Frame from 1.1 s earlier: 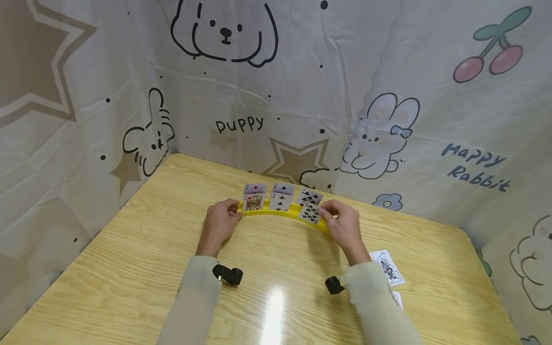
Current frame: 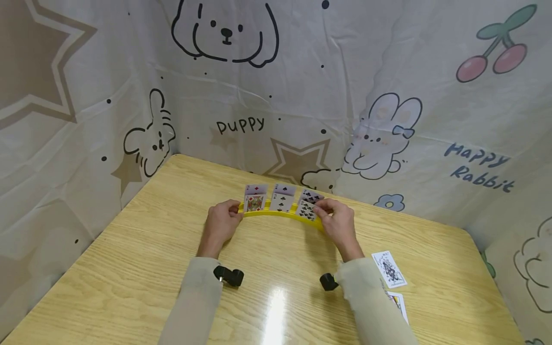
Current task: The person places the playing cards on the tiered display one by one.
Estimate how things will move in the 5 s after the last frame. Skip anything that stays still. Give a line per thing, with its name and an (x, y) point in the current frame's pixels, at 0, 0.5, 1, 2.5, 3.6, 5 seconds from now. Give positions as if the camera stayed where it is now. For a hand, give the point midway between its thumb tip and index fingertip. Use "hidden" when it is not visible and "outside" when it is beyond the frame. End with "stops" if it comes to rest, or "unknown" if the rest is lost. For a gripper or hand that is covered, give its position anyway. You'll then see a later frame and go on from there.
right hand: (313, 206) (313, 206) (321, 211) (349, 245) (366, 270) (392, 291)

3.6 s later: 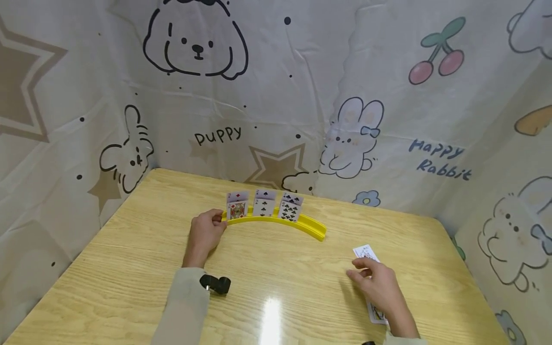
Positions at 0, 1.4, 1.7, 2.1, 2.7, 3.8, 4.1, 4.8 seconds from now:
queen of hearts playing card: (376, 311) (376, 311) (376, 311) (378, 303) (379, 306) (367, 297) (363, 287) (354, 262)
right hand: (347, 264) (372, 281) (371, 283) (371, 284) (372, 286) (367, 275) (365, 268) (360, 250)

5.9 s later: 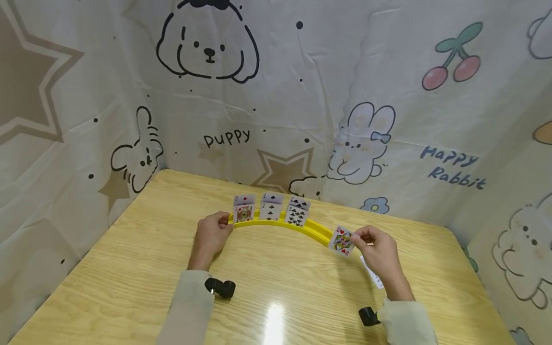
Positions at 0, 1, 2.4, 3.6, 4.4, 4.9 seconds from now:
queen of hearts playing card: (342, 241) (333, 225) (324, 218) stops
right hand: (350, 235) (342, 221) (332, 213) (351, 230) (365, 246) (370, 252)

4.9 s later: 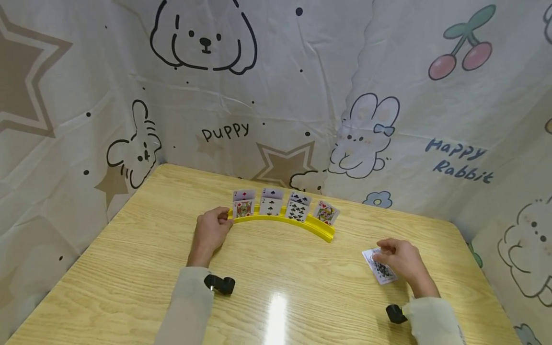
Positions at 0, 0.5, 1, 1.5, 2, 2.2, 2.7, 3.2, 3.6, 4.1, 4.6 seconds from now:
black-and-white joker playing card: (380, 266) (380, 266) (379, 266) (378, 270) (378, 275) (375, 272) (365, 264) (350, 250) (336, 241) (326, 230) (321, 222)
right hand: (372, 248) (374, 249) (373, 251) (375, 253) (371, 254) (368, 252) (362, 245) (353, 234) (343, 228) (335, 221) (331, 215)

